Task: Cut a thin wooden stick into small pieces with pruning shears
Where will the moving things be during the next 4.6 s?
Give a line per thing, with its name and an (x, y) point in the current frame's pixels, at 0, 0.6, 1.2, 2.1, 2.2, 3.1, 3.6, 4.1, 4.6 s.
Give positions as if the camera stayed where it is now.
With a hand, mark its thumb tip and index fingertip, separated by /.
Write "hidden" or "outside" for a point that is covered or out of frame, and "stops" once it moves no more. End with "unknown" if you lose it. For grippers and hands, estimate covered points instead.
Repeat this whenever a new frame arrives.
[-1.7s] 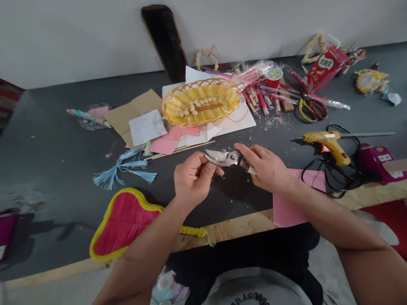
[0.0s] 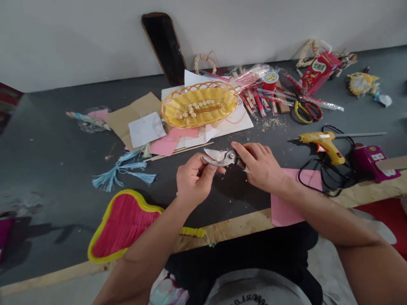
pruning shears with red and white handles: (230, 157) (230, 156) (230, 158) (246, 136) (247, 138) (248, 133) (246, 135) (251, 132) (256, 128)
red and yellow heart-shaped fan: (125, 225) (125, 225) (125, 225) (125, 225) (125, 225) (131, 220) (127, 220) (126, 218) (117, 240)
left hand: (217, 162)/(217, 167) (217, 162)/(218, 166) (217, 162)/(218, 167) (212, 154)/(212, 154) (214, 156)/(216, 154) (219, 148)/(220, 148) (220, 158)/(223, 156) (187, 157)/(192, 152) (198, 166)/(199, 153)
right hand: (246, 164)/(231, 143) (246, 166)/(232, 141) (248, 166)/(230, 144) (248, 150)/(249, 129) (246, 151)/(248, 133) (247, 145)/(247, 136) (247, 145)/(251, 147) (252, 142)/(255, 145) (251, 147)/(262, 147)

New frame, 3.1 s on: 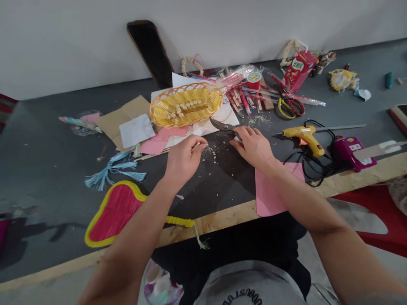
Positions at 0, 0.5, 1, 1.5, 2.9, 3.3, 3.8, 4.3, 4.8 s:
pruning shears with red and white handles: (233, 130) (230, 132) (233, 129) (237, 125) (217, 147) stops
red and yellow heart-shaped fan: (117, 213) (115, 214) (116, 214) (104, 231) (110, 221) stops
left hand: (205, 145)/(206, 146) (207, 156)/(210, 153) (175, 156)/(180, 151) (183, 163)/(184, 151) (191, 150)/(195, 150) (193, 150)/(198, 155) (193, 150)/(198, 155) (193, 150)/(201, 155) (197, 151)/(200, 153)
right hand: (232, 142)/(233, 134) (230, 141)/(236, 144) (234, 138)/(239, 141) (233, 142)/(244, 142) (235, 160)/(222, 149) (232, 160)/(221, 150) (234, 162)/(221, 152) (231, 162)/(220, 137) (235, 161)/(221, 139)

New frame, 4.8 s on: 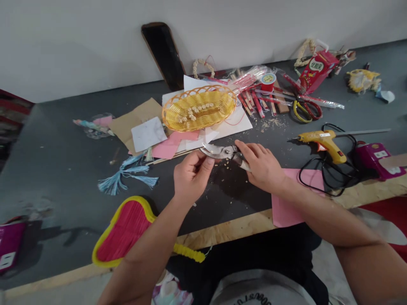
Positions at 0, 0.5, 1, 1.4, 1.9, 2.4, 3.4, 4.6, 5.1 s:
left hand: (213, 157)/(215, 159) (212, 159)/(215, 163) (212, 156)/(213, 160) (211, 159)/(213, 164) (217, 160)/(211, 167) (214, 157)/(211, 160) (210, 157)/(209, 162) (216, 163)/(213, 166) (216, 161)/(217, 165)
right hand: (249, 166)/(235, 143) (249, 167)/(233, 143) (251, 166)/(234, 144) (250, 169)/(232, 143) (253, 169)/(231, 144) (251, 166)/(233, 142) (247, 161)/(237, 152) (249, 167)/(235, 156) (247, 166)/(235, 156)

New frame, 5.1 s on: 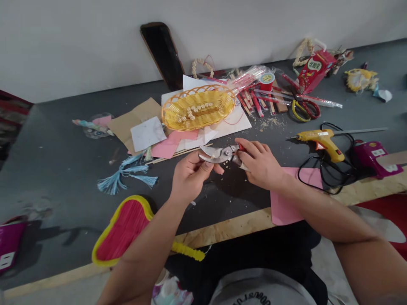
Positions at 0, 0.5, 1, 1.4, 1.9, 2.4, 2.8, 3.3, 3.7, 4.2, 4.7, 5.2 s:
right hand: (246, 165)/(235, 155) (248, 164)/(237, 157) (248, 166)/(234, 157) (249, 165)/(236, 159) (248, 164)/(236, 155) (247, 164)/(238, 157) (249, 165)/(233, 144) (250, 167)/(233, 141) (250, 166)/(232, 141) (250, 164)/(232, 142) (248, 160)/(239, 158) (247, 162)/(236, 154)

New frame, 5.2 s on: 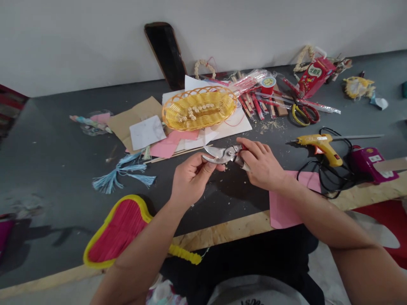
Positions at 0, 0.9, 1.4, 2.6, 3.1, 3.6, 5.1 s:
pruning shears with red and white handles: (231, 153) (229, 161) (248, 141) (253, 143) stops
thin wooden stick: hidden hidden hidden (163, 177) (165, 177) (164, 176) (174, 173)
left hand: (217, 160)/(219, 167) (218, 162)/(219, 167) (193, 147)/(193, 149) (186, 152)/(195, 144) (189, 153)/(196, 149) (198, 155)/(202, 153) (211, 164)/(214, 163)
right hand: (246, 164)/(236, 156) (247, 171)/(228, 150) (247, 154)/(249, 137) (204, 144)/(201, 143) (205, 144)/(203, 143) (216, 145)/(213, 142) (238, 161)/(224, 155)

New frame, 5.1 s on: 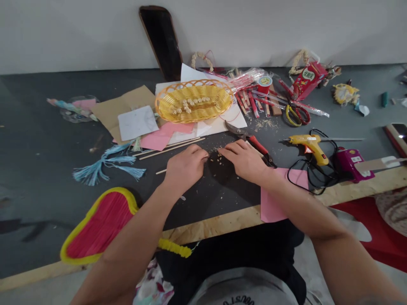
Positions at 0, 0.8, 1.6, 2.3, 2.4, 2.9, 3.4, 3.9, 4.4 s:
scissors with yellow and red handles: (291, 109) (291, 109) (291, 109) (291, 109) (287, 106) (292, 108) (268, 124) (221, 156) (220, 157)
left hand: (204, 158)/(207, 158) (203, 155)/(206, 154) (208, 152)/(212, 149) (214, 155)/(208, 152) (213, 154)/(207, 152) (208, 153)/(198, 151) (203, 147)/(200, 149) (202, 145)/(200, 153) (207, 146)/(205, 156)
right hand: (232, 156)/(218, 151) (227, 157)/(216, 153) (219, 148)/(217, 153) (271, 121)/(264, 114) (284, 116)/(280, 108) (297, 115)/(297, 104) unknown

